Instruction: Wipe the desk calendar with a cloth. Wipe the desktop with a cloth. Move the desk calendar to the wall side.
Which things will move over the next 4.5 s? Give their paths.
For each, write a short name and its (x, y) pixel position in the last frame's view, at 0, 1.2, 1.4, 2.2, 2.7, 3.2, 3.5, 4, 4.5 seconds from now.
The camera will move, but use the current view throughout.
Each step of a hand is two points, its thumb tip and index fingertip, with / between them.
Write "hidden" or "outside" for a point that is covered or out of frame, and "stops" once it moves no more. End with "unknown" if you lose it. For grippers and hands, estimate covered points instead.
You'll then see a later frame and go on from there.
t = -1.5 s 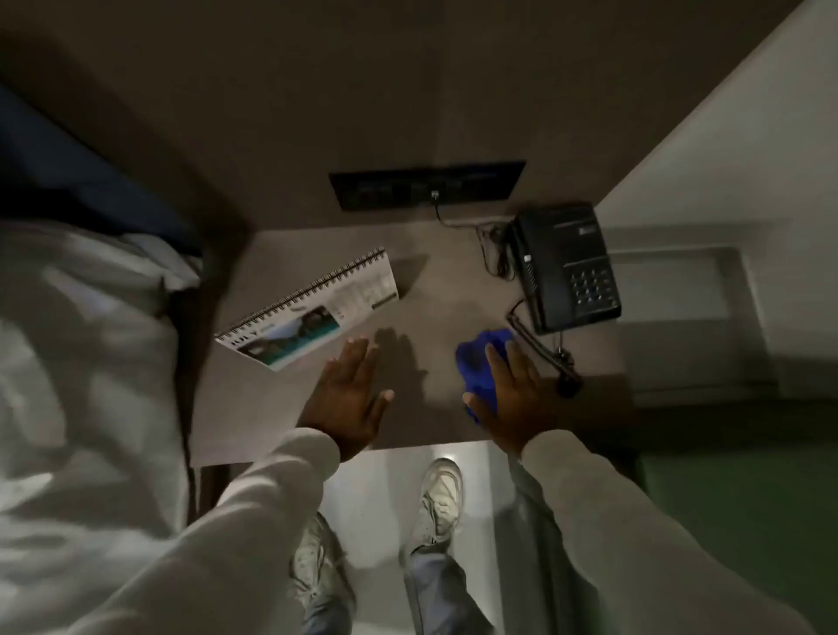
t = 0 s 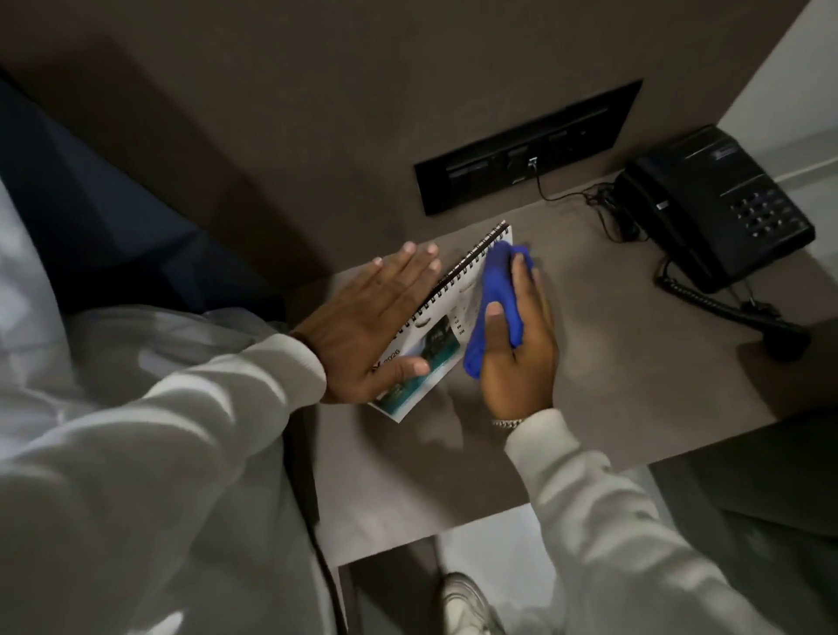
blue cloth: (498, 304) (457, 337) (434, 360) (498, 302) (439, 398) (646, 328) (661, 342) (655, 341) (658, 395)
left hand: (428, 358)/(431, 264) (431, 364)/(445, 273) (432, 367)/(443, 274) (432, 366)/(447, 278) (430, 360)/(445, 277) (461, 334)/(429, 260) (567, 405)/(516, 341) (491, 416)/(446, 388) (321, 371)/(371, 361)
right hand: (497, 301)/(522, 258) (419, 359)/(451, 320) (394, 391)/(416, 354) (466, 309)/(490, 278) (438, 386)/(432, 357) (636, 364)/(609, 334) (621, 404)/(624, 344) (603, 375)/(614, 342) (517, 216)/(495, 246)

